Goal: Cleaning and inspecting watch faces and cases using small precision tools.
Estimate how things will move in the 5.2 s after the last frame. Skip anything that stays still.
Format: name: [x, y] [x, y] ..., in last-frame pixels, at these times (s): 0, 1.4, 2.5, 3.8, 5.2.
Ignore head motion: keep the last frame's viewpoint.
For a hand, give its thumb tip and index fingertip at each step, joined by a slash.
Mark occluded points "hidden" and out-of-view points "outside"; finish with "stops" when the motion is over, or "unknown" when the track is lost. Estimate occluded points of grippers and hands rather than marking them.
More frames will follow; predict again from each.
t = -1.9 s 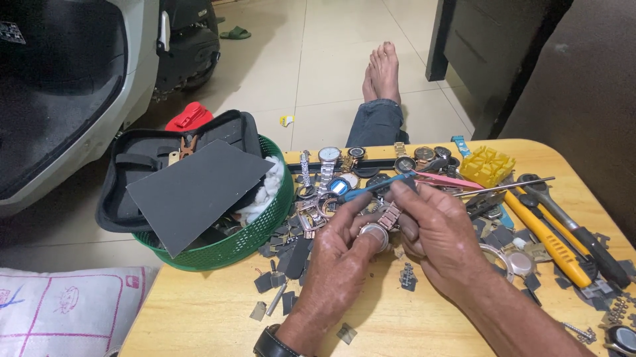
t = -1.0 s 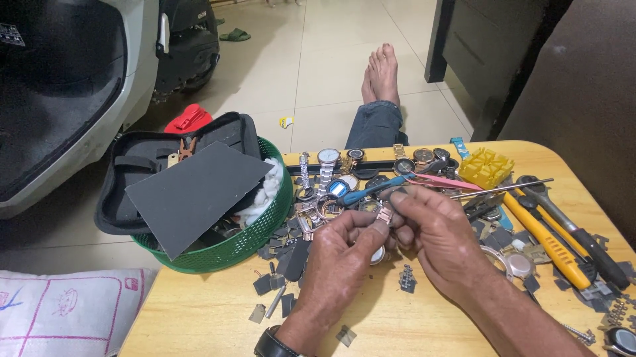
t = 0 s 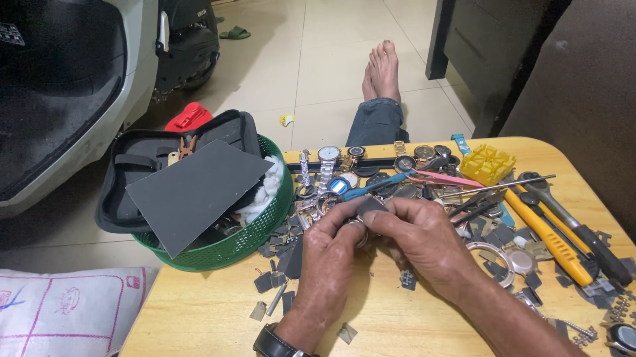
small dark sandpaper piece: [371, 207] [375, 215] [384, 195] [379, 214] [379, 213]
left hand: [361, 229]/[371, 201] [380, 240]/[370, 201] [382, 239]/[373, 209] [378, 234]/[377, 215] [380, 231]/[384, 215]
right hand: [372, 221]/[375, 231] [375, 219]/[371, 208] [385, 202]/[383, 211] [383, 207]/[384, 206] [387, 210]/[387, 207]

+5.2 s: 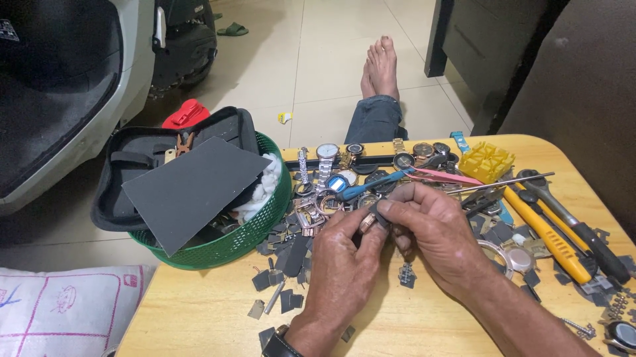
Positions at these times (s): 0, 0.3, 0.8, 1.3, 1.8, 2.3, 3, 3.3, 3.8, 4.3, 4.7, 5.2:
left hand: [380, 229]/[384, 213] [385, 237]/[392, 230] [380, 234]/[388, 229] [382, 231]/[388, 231] [383, 229]/[385, 245] [381, 232]/[388, 237] [378, 230]/[387, 226] [378, 233]/[388, 237] [383, 239]/[390, 242] [383, 240]/[391, 239] [376, 239]/[386, 224] [371, 237]/[384, 218]
right hand: [388, 208]/[388, 205] [386, 209]/[386, 203] [389, 210]/[390, 203] [389, 209]/[390, 203] [394, 206]/[396, 199] [381, 218]/[384, 214] [383, 218]/[386, 214] [385, 212]/[388, 206] [380, 217]/[383, 208] [379, 215]/[383, 209] [382, 220]/[376, 216] [381, 220]/[379, 216]

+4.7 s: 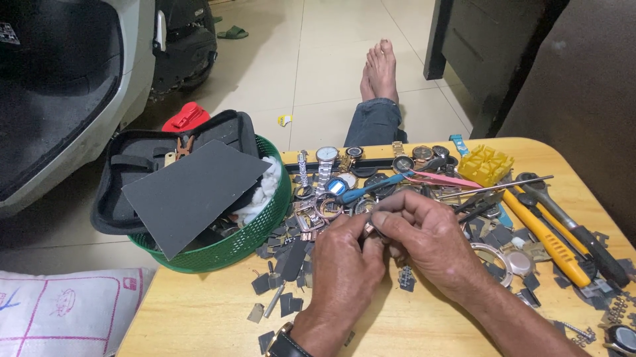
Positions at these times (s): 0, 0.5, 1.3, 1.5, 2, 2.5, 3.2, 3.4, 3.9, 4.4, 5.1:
rose-gold metal link watch: [370, 229] [368, 228] [366, 229] [372, 233] [368, 231] [369, 230] [366, 219] [372, 214] [374, 205] stops
small dark sandpaper piece: [376, 225] [375, 224] [375, 226] [371, 218] [371, 220] [370, 217] [380, 206] [393, 194] [398, 193] [390, 196] [388, 194]
left hand: [375, 241]/[385, 226] [370, 240]/[383, 220] [370, 242]/[378, 218] [372, 245]/[384, 243] [370, 243]/[381, 236] [370, 243]/[382, 238] [376, 229]/[378, 221] [378, 222]/[381, 208] [372, 220]/[370, 192] [367, 219]/[370, 194] [378, 228]/[372, 189]
right hand: [381, 222]/[376, 218] [380, 222]/[378, 218] [381, 224]/[370, 218] [376, 219]/[372, 221] [376, 220]/[371, 221] [378, 218]/[375, 217] [384, 216]/[375, 213] [396, 202]/[391, 208] [404, 199]/[397, 189] [397, 202]/[384, 190] [397, 202]/[385, 196]

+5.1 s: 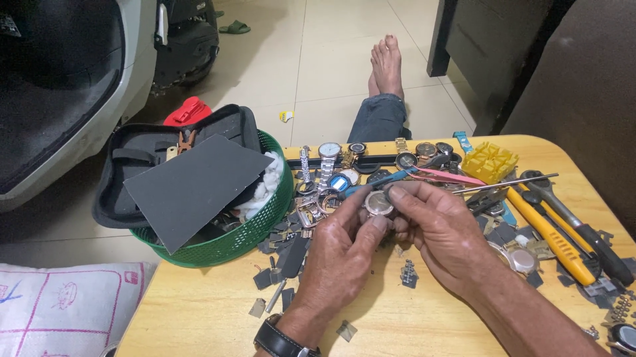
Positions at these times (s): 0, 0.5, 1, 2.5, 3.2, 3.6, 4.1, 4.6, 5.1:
small dark sandpaper piece: [391, 190] [383, 208] [387, 189] stops
left hand: [381, 224]/[375, 185] [377, 222]/[364, 187] [377, 220]/[376, 186] [377, 218]/[367, 175] [382, 218]/[376, 189] [380, 219]/[375, 190] [386, 224]/[381, 193] [379, 220]/[377, 196] [385, 227]/[383, 195]
right hand: [400, 198]/[388, 192] [393, 209]/[380, 192] [393, 196]/[385, 203] [400, 192]/[390, 204] [399, 190]/[388, 206] [395, 198]/[383, 204] [400, 188]/[393, 206] stops

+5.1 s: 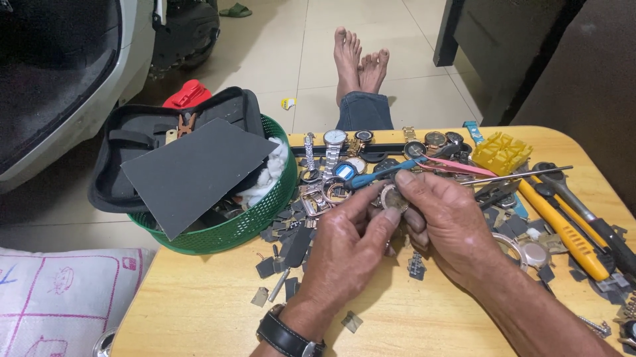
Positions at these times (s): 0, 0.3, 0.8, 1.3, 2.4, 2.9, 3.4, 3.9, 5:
rose-gold metal link watch: [393, 197] [383, 191] [383, 190] [385, 191] [390, 199] [392, 193] [392, 198] [378, 196] [390, 203]
small dark sandpaper piece: [399, 178] [396, 184] [396, 178] [396, 179] [396, 179] [397, 179] [402, 181] [392, 189] [391, 182]
left hand: [394, 217]/[392, 185] [383, 209]/[383, 179] [388, 210]/[379, 182] [393, 217]/[374, 174] [388, 223]/[391, 176] [389, 212]/[385, 177] [380, 201]/[367, 173] [376, 201]/[369, 179] [394, 214]/[389, 181]
right hand: [409, 179]/[402, 199] [400, 190]/[395, 200] [405, 184]/[393, 200] [403, 184]/[404, 205] [404, 184]/[396, 200] [406, 182]/[395, 198] [410, 183]/[392, 196] [398, 194]/[392, 213] [400, 188]/[393, 215]

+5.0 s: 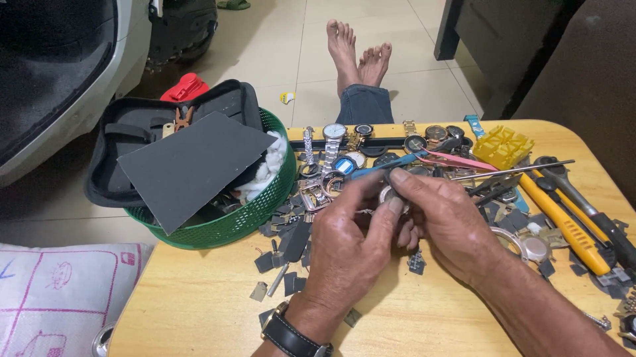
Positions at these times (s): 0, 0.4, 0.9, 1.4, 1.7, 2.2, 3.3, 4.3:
rose-gold metal link watch: [391, 197] [379, 190] [380, 190] [370, 189] [376, 196] [374, 190] [379, 192] [383, 191]
left hand: [394, 208]/[389, 174] [385, 204]/[383, 195] [382, 202]/[385, 190] [364, 192]/[369, 188] [375, 196]/[381, 191] [382, 208]/[371, 175] [381, 205]/[372, 180] [393, 211]/[380, 171]
right hand: [401, 182]/[393, 210] [394, 183]/[383, 202] [398, 185]/[384, 203] [406, 172]/[395, 187] [404, 182]/[400, 172] [391, 187]/[384, 189] [415, 171]/[407, 175] [401, 188]/[393, 187]

